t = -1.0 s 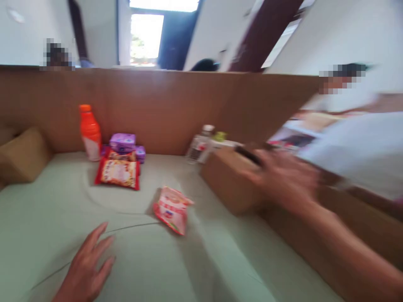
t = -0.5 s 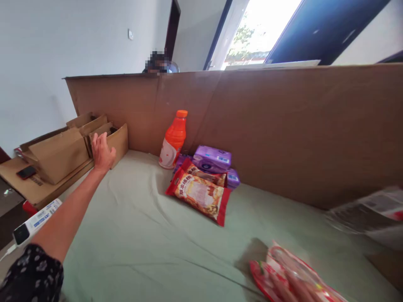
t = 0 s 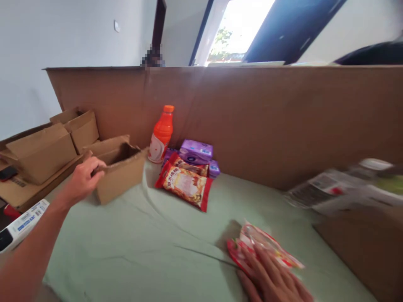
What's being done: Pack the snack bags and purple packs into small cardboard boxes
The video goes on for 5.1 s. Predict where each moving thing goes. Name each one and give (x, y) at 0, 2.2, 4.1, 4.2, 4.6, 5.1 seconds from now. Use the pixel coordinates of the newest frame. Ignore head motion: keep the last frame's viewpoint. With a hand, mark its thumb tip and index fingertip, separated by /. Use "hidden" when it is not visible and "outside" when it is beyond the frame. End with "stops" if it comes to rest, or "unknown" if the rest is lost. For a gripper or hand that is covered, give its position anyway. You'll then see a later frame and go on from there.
small cardboard box: (118, 170) (163, 234) (173, 233) (172, 234) (169, 237) (168, 235)
red snack bag: (184, 183) (153, 219) (160, 220) stops
pink snack pouch: (261, 250) (261, 250) (303, 238) (344, 218) (168, 234) (152, 228)
left hand: (103, 171)/(106, 171) (109, 249)/(121, 255) (119, 244)/(127, 257) (120, 243)/(127, 256) (117, 247)/(126, 259) (117, 246)/(125, 259)
right hand: (245, 273)/(246, 248) (189, 220)/(178, 204) (308, 232)/(303, 227) (346, 221)/(344, 205) (201, 228)/(198, 232) (159, 234)/(164, 235)

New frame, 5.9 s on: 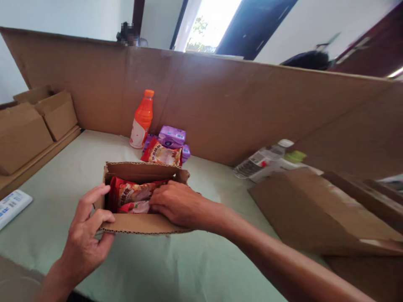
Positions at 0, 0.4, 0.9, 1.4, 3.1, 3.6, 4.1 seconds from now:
long cardboard box: (22, 137) (22, 137) (22, 137) (22, 137) (22, 137) (14, 142) (171, 241)
pink snack pouch: (135, 207) (145, 205) hidden hidden hidden hidden hidden
left hand: (103, 218)/(113, 222) (116, 215)/(114, 203) (116, 197)/(107, 173) (112, 197)/(120, 185) (83, 180)/(82, 166) outside (104, 231)/(116, 239)
right hand: (155, 201)/(154, 210) (188, 220)/(179, 190) (175, 196)/(185, 161) (156, 220)/(149, 182) unknown

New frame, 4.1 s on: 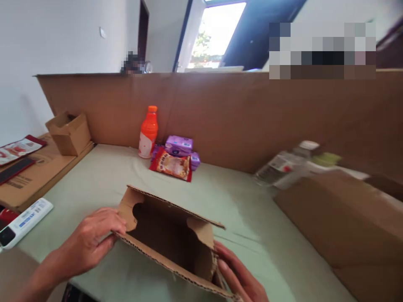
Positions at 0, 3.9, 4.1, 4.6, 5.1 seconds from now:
long cardboard box: (170, 239) (160, 224) (157, 224) (162, 212) (183, 201)
red snack bag: (172, 164) (174, 191) (160, 218) (156, 221) (166, 217)
left hand: (113, 230)/(123, 236) (118, 222)/(127, 228) (118, 223)/(126, 230) (116, 222)/(127, 226) (124, 223)/(130, 214)

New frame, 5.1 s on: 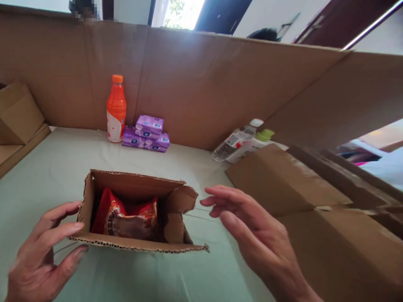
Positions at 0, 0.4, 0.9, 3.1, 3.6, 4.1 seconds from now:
small taped cardboard box: (18, 114) (18, 114) (18, 114) (18, 114) (19, 124) (57, 146)
left hand: (76, 239)/(81, 228) (81, 235)/(88, 230) (89, 223)/(92, 202) (92, 206)/(95, 192) (4, 121)/outside (19, 143)/(24, 140)
right hand: (217, 213)/(204, 196) (168, 202)/(158, 195) (190, 203)/(179, 185) (191, 186)/(185, 175) (138, 200)/(137, 189) (135, 199)/(135, 189)

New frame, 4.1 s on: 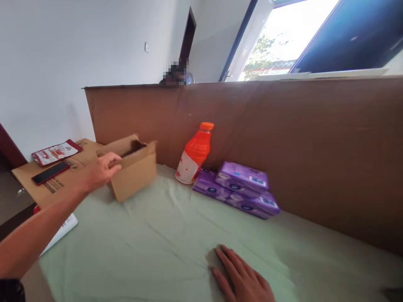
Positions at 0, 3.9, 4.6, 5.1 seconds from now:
small taped cardboard box: (131, 168) (220, 261) (199, 244) (199, 240)
purple tissue pack: (243, 179) (218, 249) (198, 241) (227, 264)
left hand: (120, 165)/(122, 163) (176, 280)/(165, 212) (176, 258)/(165, 209) (177, 257)/(166, 207)
right hand: (214, 269)/(212, 251) (237, 274)/(215, 235) (211, 255)/(199, 234) (231, 249)/(218, 220)

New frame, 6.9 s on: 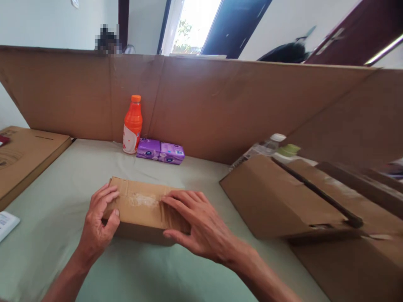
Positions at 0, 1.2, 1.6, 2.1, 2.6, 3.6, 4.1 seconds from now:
long cardboard box: (280, 200) (280, 200) (280, 200) (280, 200) (283, 184) (270, 179) (291, 188)
small taped cardboard box: (146, 211) outside outside outside stops
left hand: (114, 209)/(120, 195) (178, 274)/(188, 262) (181, 278)/(192, 266) (204, 289)/(219, 280) (287, 221)/(325, 199) (276, 190)/(289, 197) (270, 191)/(290, 173)
right hand: (163, 233)/(160, 202) outside (377, 297)/outside outside (354, 194)/(322, 179) (262, 186)/(261, 178) outside/(400, 146)

